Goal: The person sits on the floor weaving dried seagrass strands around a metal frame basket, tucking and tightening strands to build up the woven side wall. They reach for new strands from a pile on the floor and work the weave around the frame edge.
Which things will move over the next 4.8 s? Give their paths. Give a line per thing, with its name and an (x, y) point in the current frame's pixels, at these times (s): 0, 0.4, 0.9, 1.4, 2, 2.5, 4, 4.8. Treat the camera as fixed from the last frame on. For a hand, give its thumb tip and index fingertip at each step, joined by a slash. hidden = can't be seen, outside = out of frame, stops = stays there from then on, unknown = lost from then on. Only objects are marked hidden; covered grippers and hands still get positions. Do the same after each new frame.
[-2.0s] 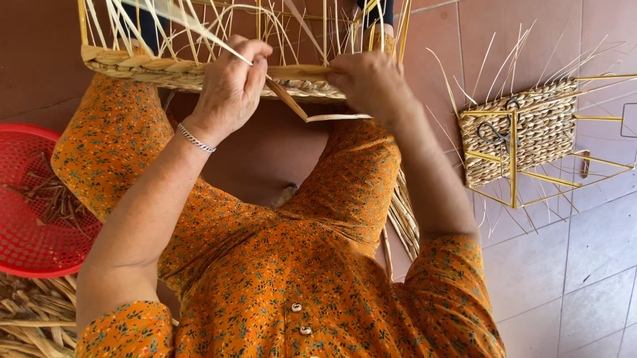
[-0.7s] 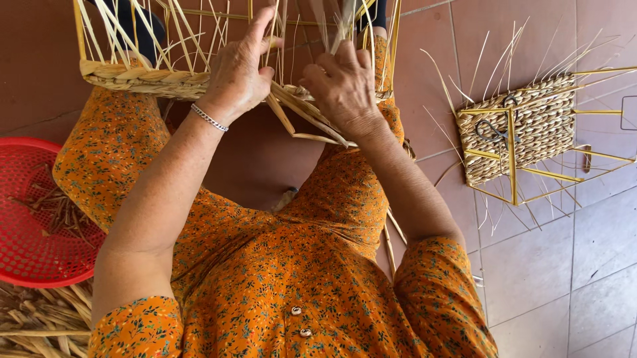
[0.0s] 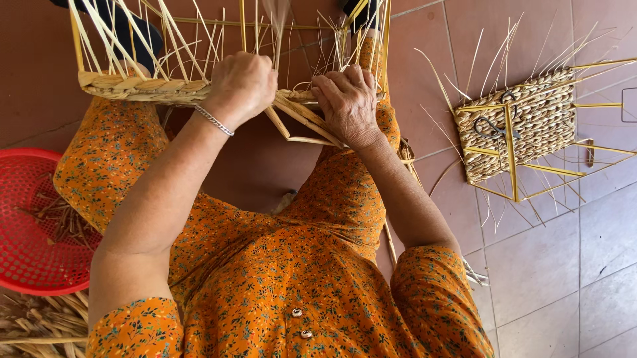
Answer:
large metal-frame basket with woven rim: (231, 58) (235, 74) (233, 77) (235, 70) (233, 69) (233, 75) (218, 72) (218, 71)
bunch of seagrass weaving strands: (311, 119) (317, 149) (317, 143) (342, 115) (335, 109) (339, 134) (235, 120) (314, 130)
long pale seagrass strand: hidden hidden hidden hidden hidden hidden (403, 203) (442, 167)
left hand: (274, 67)/(261, 86) (282, 117)/(278, 115) (283, 97)/(280, 97) (274, 118)/(288, 88) (284, 105)/(274, 96) (282, 79)/(276, 83) (159, 62)/(160, 61) (245, 92)/(237, 96)
right hand: (310, 83)/(311, 75) (312, 113)/(315, 102) (298, 148)/(310, 140) (323, 96)/(328, 93) (301, 90)/(318, 85) (300, 110)/(315, 116) (394, 151)/(394, 151) (394, 139)/(403, 139)

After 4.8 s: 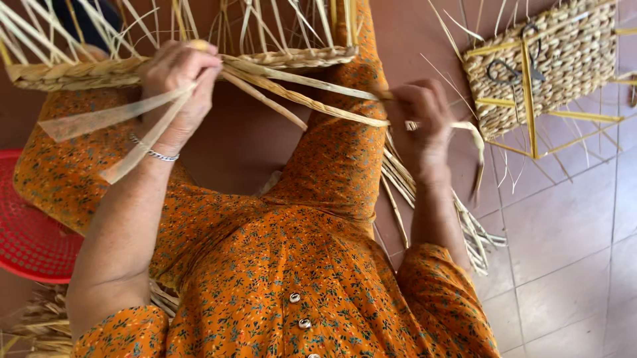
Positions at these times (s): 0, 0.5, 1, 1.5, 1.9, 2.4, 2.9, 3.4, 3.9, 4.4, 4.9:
large metal-frame basket with woven rim: (181, 42) (193, 46) (193, 45) (192, 42) (197, 42) (195, 43) (201, 42) (192, 37) (194, 41) (202, 41) (197, 38)
bunch of seagrass weaving strands: (299, 97) (323, 89) (324, 87) (318, 84) (321, 79) (323, 74) (332, 89) (312, 89) (313, 89) (333, 88) (330, 71)
long pale seagrass strand: (443, 125) (371, 67) (373, 60) (367, 61) (371, 60) (372, 49) (389, 90) (382, 103) (388, 111) (388, 111) (399, 105)
left hand: (216, 62)/(208, 69) (237, 77)/(236, 80) (246, 54)/(243, 61) (246, 72)/(250, 72) (250, 72)/(256, 66) (247, 77)/(249, 75) (251, 31)/(249, 34) (243, 30)/outside (254, 28)/(259, 35) (269, 42)/(277, 43) (261, 75)/(265, 52)
right hand: (387, 98)/(397, 97) (252, 67)/(264, 61) (248, 52)/(264, 47) (242, 56)/(268, 52) (268, 48)/(272, 37) (250, 43)/(263, 29) (288, 61)/(299, 57) (259, 22)/(260, 21) (269, 19)/(266, 8) (297, 105)/(306, 84) (285, 47)/(274, 31)

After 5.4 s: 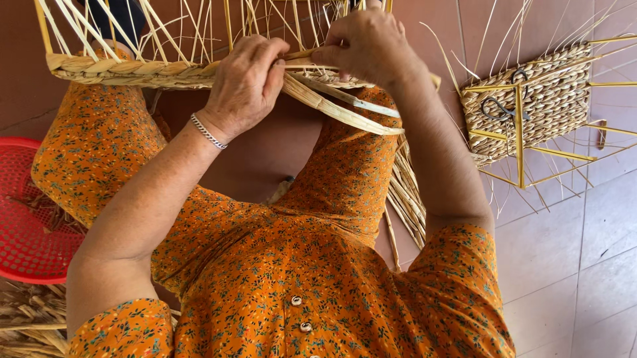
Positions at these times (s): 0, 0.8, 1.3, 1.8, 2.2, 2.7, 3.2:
bunch of seagrass weaving strands: (333, 99) (328, 113) (322, 111) (320, 107) (321, 105) (338, 111) (344, 91)
long pale seagrass strand: (378, 128) (392, 138) (401, 139) (393, 139) (393, 141) (393, 140) (397, 107)
left hand: (278, 61)/(277, 56) (277, 42)/(275, 49) (277, 48)/(272, 24) (276, 48)/outside (275, 46)/(273, 51) (300, 53)/(292, 54) (301, 33)/(288, 53)
right hand: (313, 55)/(327, 52) (304, 87)/(320, 96) (307, 76)/(305, 67) (345, 44)/(348, 19) (346, 46)/(351, 18) (306, 126)/(316, 115) (309, 101)/(318, 44)

